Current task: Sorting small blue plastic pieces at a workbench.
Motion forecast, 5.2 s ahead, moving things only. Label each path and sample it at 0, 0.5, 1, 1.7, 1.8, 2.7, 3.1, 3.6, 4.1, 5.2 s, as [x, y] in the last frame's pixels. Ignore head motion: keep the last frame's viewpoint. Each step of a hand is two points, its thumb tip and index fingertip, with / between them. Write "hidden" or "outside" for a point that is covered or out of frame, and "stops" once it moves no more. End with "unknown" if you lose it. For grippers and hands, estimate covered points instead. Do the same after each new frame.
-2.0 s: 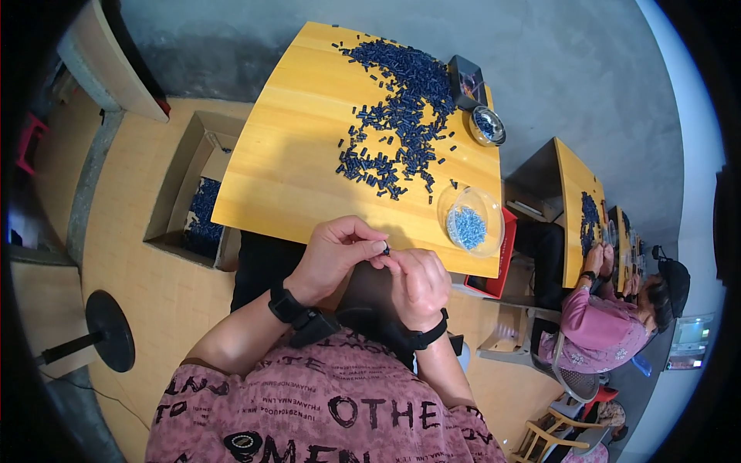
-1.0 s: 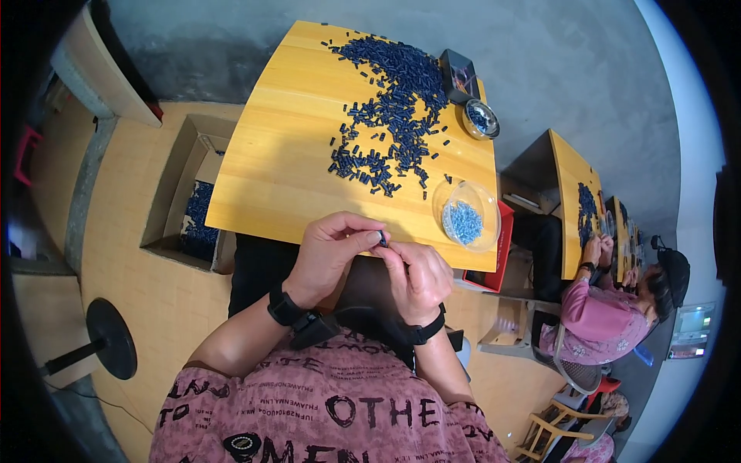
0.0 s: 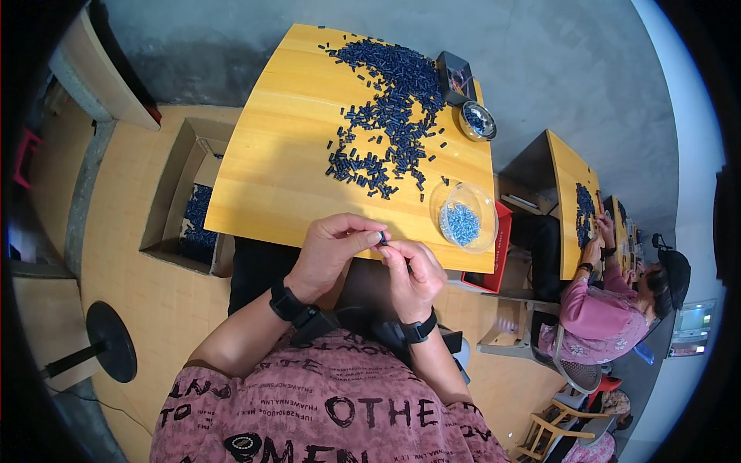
small dark blue plastic piece: [382, 237] [362, 218] hidden hidden hidden hidden hidden hidden hidden hidden
small dark blue plastic piece: hidden hidden hidden hidden hidden hidden [375, 210] [370, 212] [368, 215] [379, 233]
left hand: [375, 237]/[381, 229] [358, 221]/[359, 213] [359, 229]/[358, 220] [359, 232]/[363, 228] [361, 228]/[363, 224] [238, 191]/[237, 176] [368, 213]/[370, 201] [366, 212]/[364, 206] [361, 216]/[363, 209] [368, 231]/[377, 220]
right hand: [386, 248]/[391, 247] [378, 228]/[381, 227] [367, 225]/[370, 224] [363, 230]/[372, 230] [363, 229]/[370, 229] [385, 195]/[390, 193] [381, 211]/[384, 208] [450, 209]/[451, 198] [449, 206]/[453, 206] [394, 249]/[394, 240]

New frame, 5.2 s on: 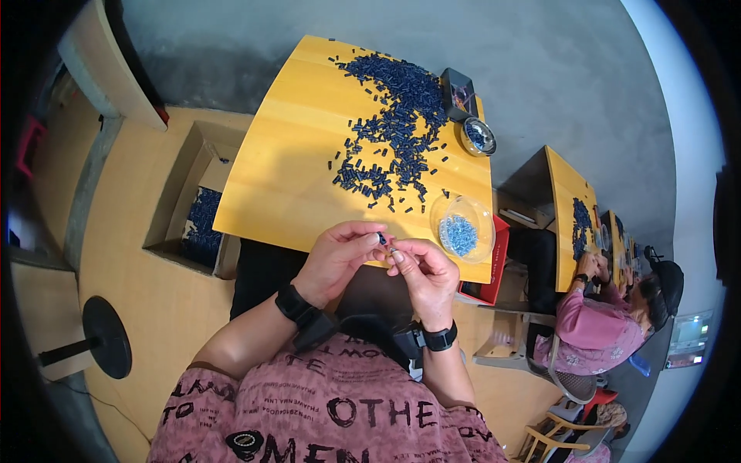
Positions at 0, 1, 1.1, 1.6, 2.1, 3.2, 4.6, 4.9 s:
small dark blue plastic piece: [382, 240] [383, 246] [382, 246] [379, 246] [374, 244] [368, 233] [385, 246] [385, 248]
left hand: [372, 238]/[380, 227] [375, 243]/[383, 237] [375, 245]/[382, 239] [370, 243]/[374, 233] [367, 243]/[368, 238] [359, 231]/[361, 224] [374, 242]/[378, 234] [375, 245]/[379, 237]
right hand: [396, 256]/[396, 246] [390, 253]/[400, 252] [389, 252]/[398, 251] [389, 255]/[390, 246] [383, 254]/[382, 249] [403, 235]/[404, 233] [393, 266]/[396, 261] [394, 267]/[395, 260]

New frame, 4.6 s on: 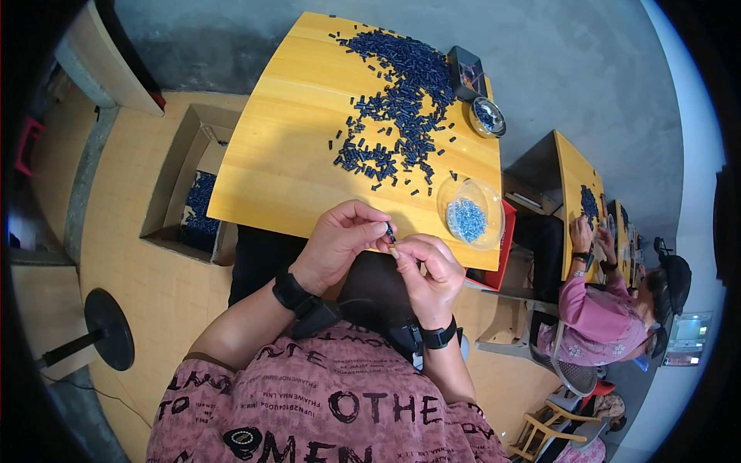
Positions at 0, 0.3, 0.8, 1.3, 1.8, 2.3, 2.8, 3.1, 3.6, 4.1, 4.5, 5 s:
small dark blue plastic piece: [390, 231] [390, 234] [391, 240] [390, 234] [393, 233] [390, 231] [377, 221] hidden hidden hidden hidden hidden
left hand: [379, 227]/[383, 219] [380, 230]/[384, 222] [382, 236]/[385, 230] [381, 231]/[387, 222] [384, 230]/[389, 220] [382, 226]/[385, 218] [372, 222]/[375, 208] [375, 227]/[382, 216] [375, 228]/[380, 222] [375, 226]/[380, 220] [377, 228]/[382, 219] [359, 219]/[361, 213]
right hand: [398, 253]/[403, 248] [400, 254]/[401, 247] [395, 254]/[397, 249] [396, 246]/[405, 243] [396, 246]/[404, 244] [393, 239]/[400, 237] [387, 220]/[389, 216] [380, 222]/[384, 222] [379, 227]/[384, 227] [378, 225]/[383, 226] [375, 228]/[386, 228] [379, 213]/[379, 214]

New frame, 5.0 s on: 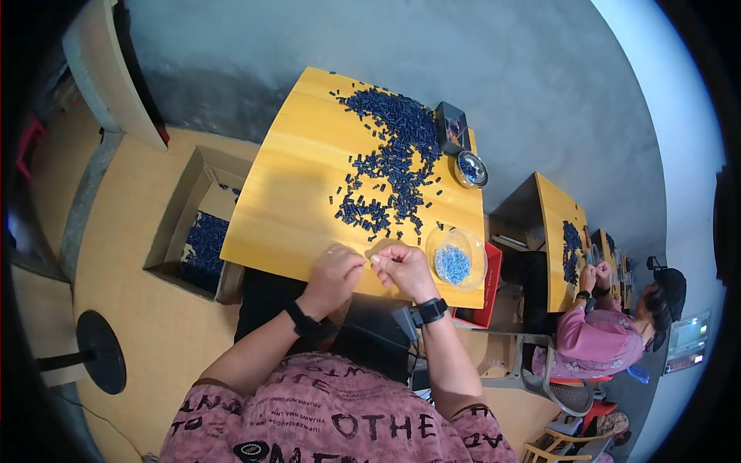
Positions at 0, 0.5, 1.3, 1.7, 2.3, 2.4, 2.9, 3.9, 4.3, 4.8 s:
small dark blue plastic piece: hidden hidden hidden hidden [364, 252] [375, 257] [395, 274] [383, 276] [391, 283] [391, 285]
left hand: [358, 266]/[360, 260] [202, 224]/[199, 213] [359, 236]/[365, 231] [348, 241]/[352, 228] [361, 256]/[366, 246] [371, 264]/[379, 251] [390, 281]/[398, 264] [372, 273]/[381, 266] [379, 279]/[389, 273] [379, 282]/[387, 275]
right hand: [374, 260]/[375, 261] [374, 239]/[370, 226] [449, 259]/[451, 254] [439, 258]/[441, 255] [456, 250]/[457, 249] [456, 258]/[457, 252] [419, 285]/[417, 273] [398, 301]/[406, 291] [392, 298]/[405, 291] [391, 296]/[401, 291]

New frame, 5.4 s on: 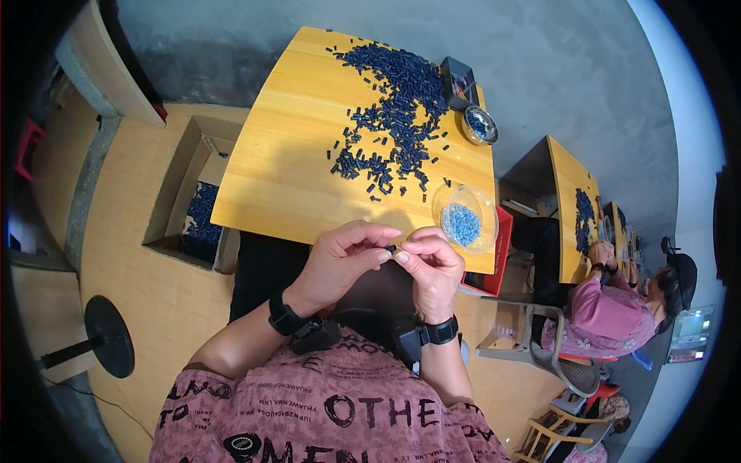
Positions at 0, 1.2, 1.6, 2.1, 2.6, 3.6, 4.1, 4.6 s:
small dark blue plastic piece: [390, 249] [386, 257] [377, 257] [341, 215] [345, 218] [362, 219] [388, 249] [391, 263]
small dark blue plastic piece: hidden hidden hidden hidden hidden [376, 230] [396, 256] [398, 266]
left hand: [387, 253]/[395, 240] [378, 255]/[382, 250] [370, 256]/[374, 254] [334, 213]/[339, 212] [338, 217]/[340, 214] [352, 218]/[360, 211] [380, 244]/[387, 242] [384, 257]/[391, 255]
right hand: [395, 255]/[405, 248] [393, 263]/[395, 253] [381, 262]/[386, 256] [387, 197]/[386, 192] [382, 181]/[386, 181] [381, 237]/[385, 231] [401, 264]/[405, 257] [406, 266]/[405, 264]

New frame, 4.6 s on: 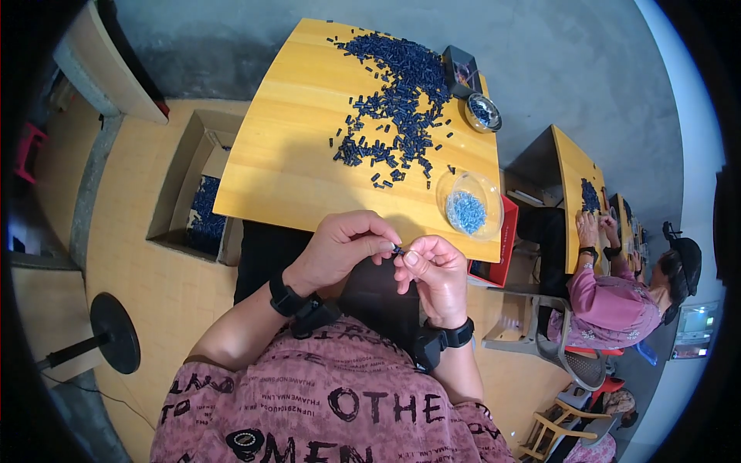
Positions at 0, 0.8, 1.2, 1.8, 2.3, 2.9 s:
small dark blue plastic piece: [395, 249] [392, 247] [388, 232] [373, 213] hidden hidden
left hand: [388, 243]/[395, 241] [388, 245]/[393, 242] [382, 230]/[393, 221] [371, 217]/[374, 195] [371, 218]/[375, 200] [372, 219]/[381, 212]
right hand: [410, 252]/[409, 251] [400, 251]/[399, 251] [389, 242]/[397, 240] [376, 221]/[381, 218] [376, 218]/[382, 217] [375, 219]/[387, 220]

